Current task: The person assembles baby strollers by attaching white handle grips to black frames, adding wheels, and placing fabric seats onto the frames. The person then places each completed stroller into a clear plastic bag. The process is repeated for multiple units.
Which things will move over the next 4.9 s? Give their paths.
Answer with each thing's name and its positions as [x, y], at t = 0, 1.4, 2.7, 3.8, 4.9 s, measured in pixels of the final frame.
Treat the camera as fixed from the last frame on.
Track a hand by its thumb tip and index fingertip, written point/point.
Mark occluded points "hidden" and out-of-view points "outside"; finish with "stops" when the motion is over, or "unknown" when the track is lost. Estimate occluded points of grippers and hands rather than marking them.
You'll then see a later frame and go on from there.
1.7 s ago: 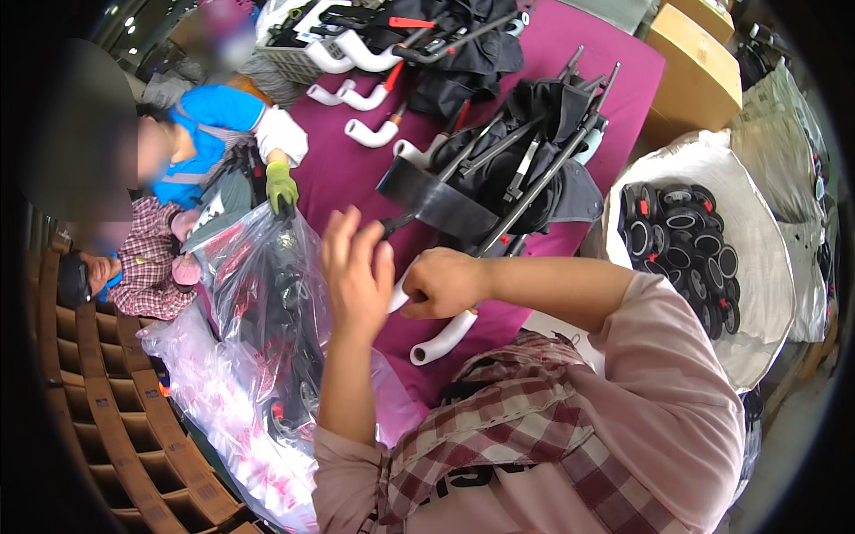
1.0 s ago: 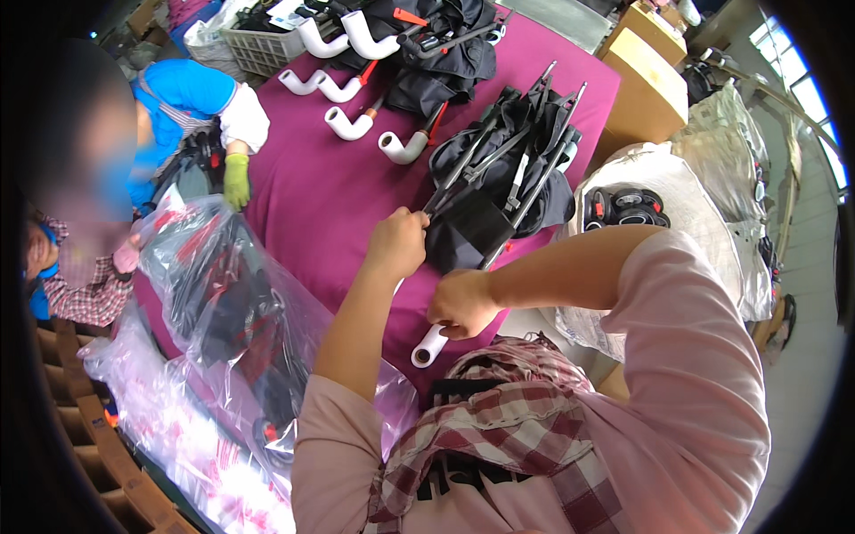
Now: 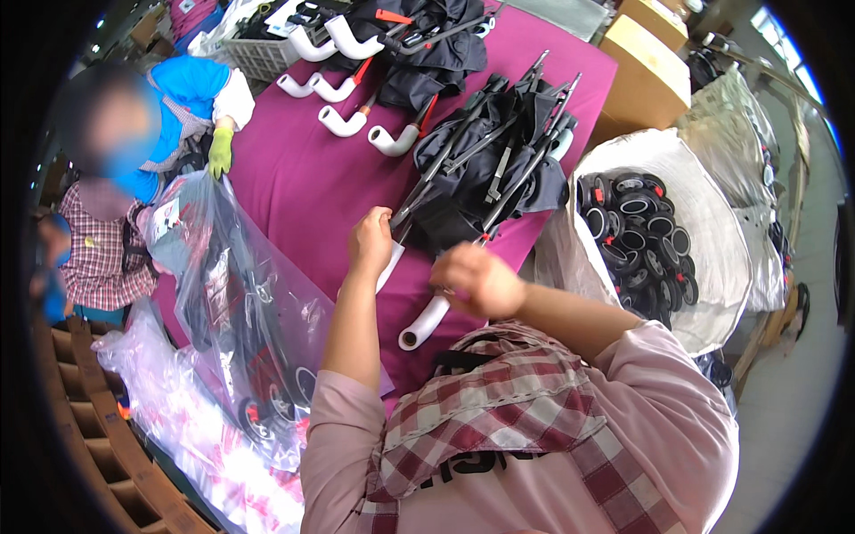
black folded stroller frame: [484, 171] [459, 224] [458, 252] [433, 250] [351, 233]
left hand: [384, 213]/[387, 212] [289, 325]/[283, 332] [342, 312]/[342, 312] [343, 401]/[347, 383] [383, 400]/[389, 387]
right hand: [446, 293]/[441, 281] [562, 199]/[564, 206] [613, 215]/[621, 241] [606, 260]/[610, 284] [495, 335]/[498, 324]

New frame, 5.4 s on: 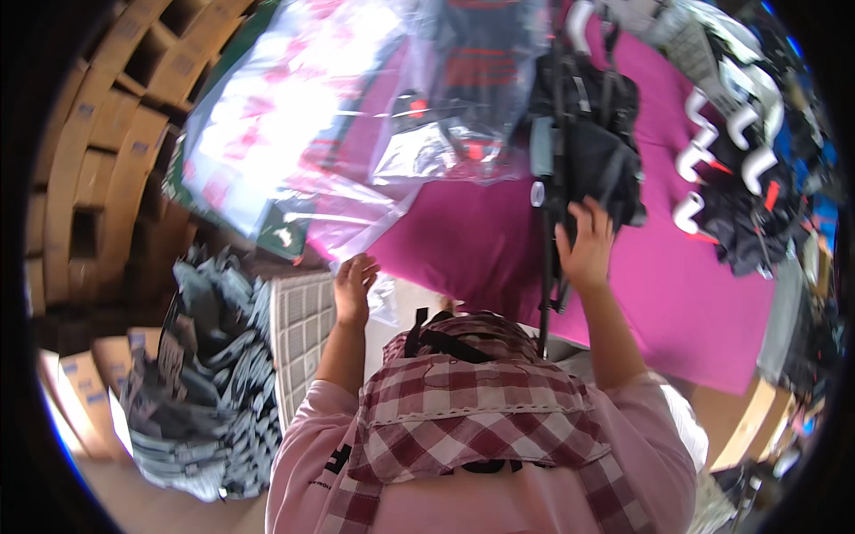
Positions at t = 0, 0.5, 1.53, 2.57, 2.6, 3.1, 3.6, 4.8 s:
gray-green fabric stroller canopy: hidden [159, 460] [145, 463] [78, 384] [73, 378] [324, 80] [488, 189] [651, 114]
left hand: [359, 259]/[365, 255] [304, 297]/[311, 291] [187, 434]/[184, 456] [145, 350]/[129, 368] [143, 345]/[126, 365] [295, 254]/[266, 225] [407, 225]/[414, 193] [356, 168]/[388, 144]
right hand: [561, 226]/[574, 209] [527, 176]/[525, 162] [280, 292]/[280, 291] [339, 318]/[342, 314] [344, 318]/[348, 314] [506, 216]/[472, 217] [581, 257]/[559, 244] [711, 310]/[747, 264]

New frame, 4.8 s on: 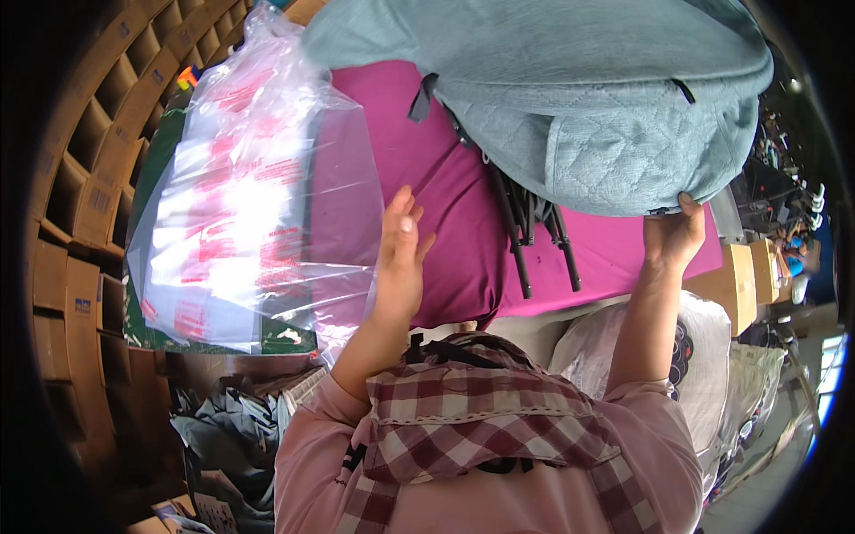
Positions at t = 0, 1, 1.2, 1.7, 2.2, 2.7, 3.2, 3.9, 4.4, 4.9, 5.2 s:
gray-green fabric stroller canopy: [588, 100] [521, 170] [522, 187] [658, 180] [593, 154] [539, 95] [498, 63] [511, 69] stops
left hand: [402, 217]/[404, 192] [485, 219]/[439, 213] [488, 237]/[452, 236] [636, 188]/[587, 122] [564, 149]/[536, 108] [514, 101]/[503, 72] [476, 59]/[462, 48] [547, 270]/[549, 263] [522, 294]/[514, 289] [584, 323]/[582, 319] [589, 321]/[586, 317]
right hand: [686, 196]/[689, 161] [593, 191]/[600, 192] [594, 228]/[583, 229] [744, 260]/[731, 249] [673, 178]/[675, 172] [583, 116]/[586, 97] [527, 48]/[532, 47] [566, 289]/[568, 287] [646, 364]/[648, 365] [599, 358]/[601, 357] [623, 362]/[634, 354]

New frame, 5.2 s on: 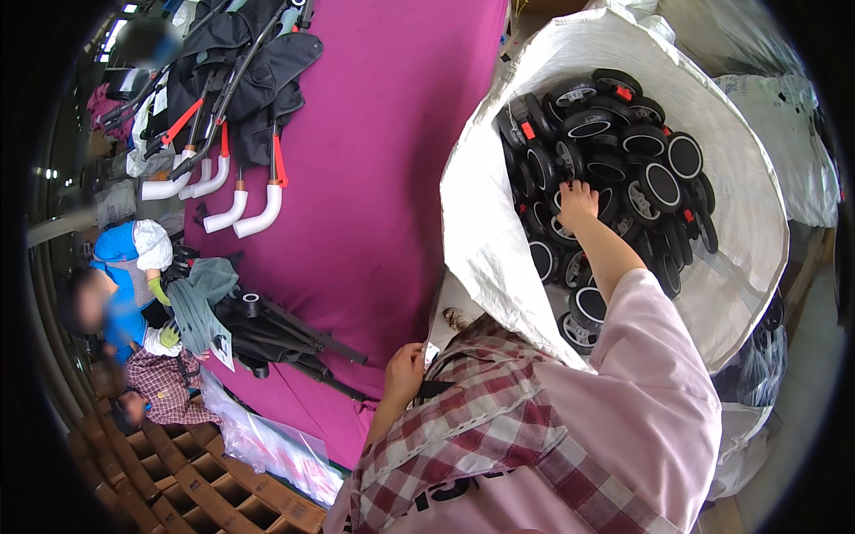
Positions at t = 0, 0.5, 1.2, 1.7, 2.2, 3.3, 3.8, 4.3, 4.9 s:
black folded stroller frame: [271, 334] [271, 334] [271, 334] [271, 334] [271, 334] [271, 334] [271, 334] [263, 336] [257, 355]
black wheel assembly with red brakes: hidden hidden [547, 133] [473, 286] [320, 405] [332, 393] [336, 380] [322, 402] [323, 402]
left hand: [421, 355]/[420, 347] [433, 349]/[431, 340] [430, 375]/[428, 369] [410, 383]/[406, 374] [341, 412]/[323, 403] [353, 405]/[331, 397] [364, 409]/[345, 389] [326, 411]/[315, 405] [313, 444]/[317, 443]
right hand: [561, 217]/[565, 186] [587, 131]/[576, 114] [575, 183]/[566, 161] [492, 266]/[469, 217] [381, 387]/[358, 378] [351, 365]/[335, 350] [351, 351]/[347, 330] [334, 387]/[313, 382] [296, 400]/[294, 398]

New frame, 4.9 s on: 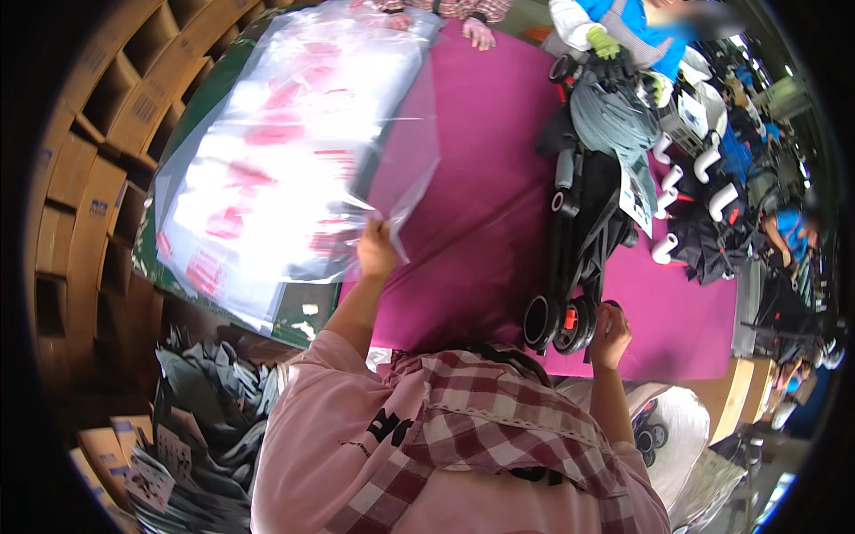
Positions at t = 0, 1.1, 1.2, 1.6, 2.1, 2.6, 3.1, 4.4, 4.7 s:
clear plastic bag with red print: [327, 154] [367, 290] [353, 305] [411, 279] [450, 301] [430, 356] [424, 527] outside [333, 462]
left hand: [387, 223]/[384, 227] [358, 400]/[343, 390] [336, 387]/[321, 380] [426, 248]/[428, 247] [496, 377]/[507, 368] [441, 402]/[426, 374] outside [353, 530]/[341, 527] [345, 504]/[330, 495]
right hand: [606, 310]/[603, 305] [520, 261]/[508, 259] [516, 261]/[506, 259] [543, 309]/[539, 299] [475, 349]/[454, 338] [454, 369]/[437, 339] [404, 402]/[386, 398] [332, 459]/[303, 474] [344, 394]/[338, 377]

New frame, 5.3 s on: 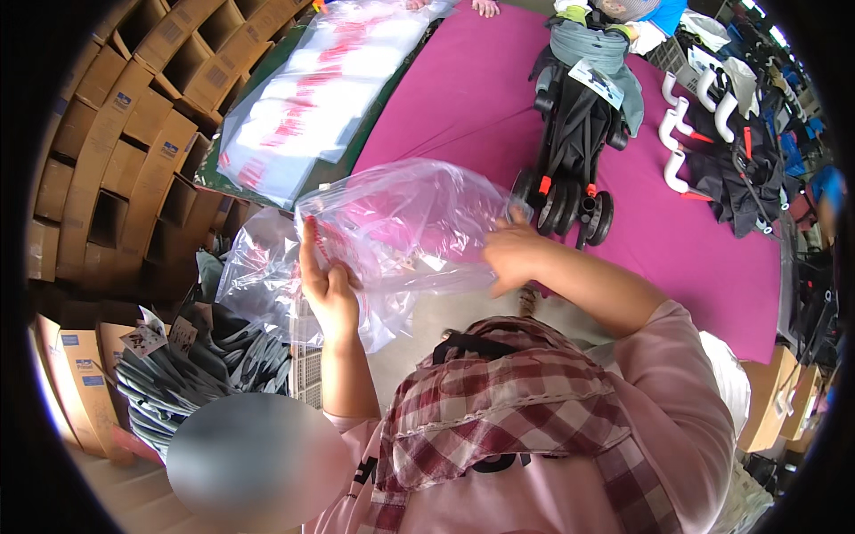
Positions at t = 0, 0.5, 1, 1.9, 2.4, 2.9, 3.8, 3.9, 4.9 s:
clear plastic bag with red print: [381, 240] [438, 193] [441, 181] [442, 195] [595, 135] [621, 89] [585, 54] stops
left hand: [339, 269]/[311, 221] [369, 277]/[346, 242] [343, 203]/[316, 170] [386, 214]/[375, 186] [498, 99]/[479, 91] [530, 32]/[523, 31] [508, 72]/[505, 45] [496, 77]/[492, 50] [477, 106]/[477, 85]
right hand: [502, 296]/[500, 260] [443, 317]/[404, 258] [461, 229]/[463, 222] [454, 265]/[456, 260] [586, 241]/[581, 237] [613, 118]/[611, 117] [605, 151]/[579, 164] [598, 149]/[575, 163] [647, 156]/[637, 165]

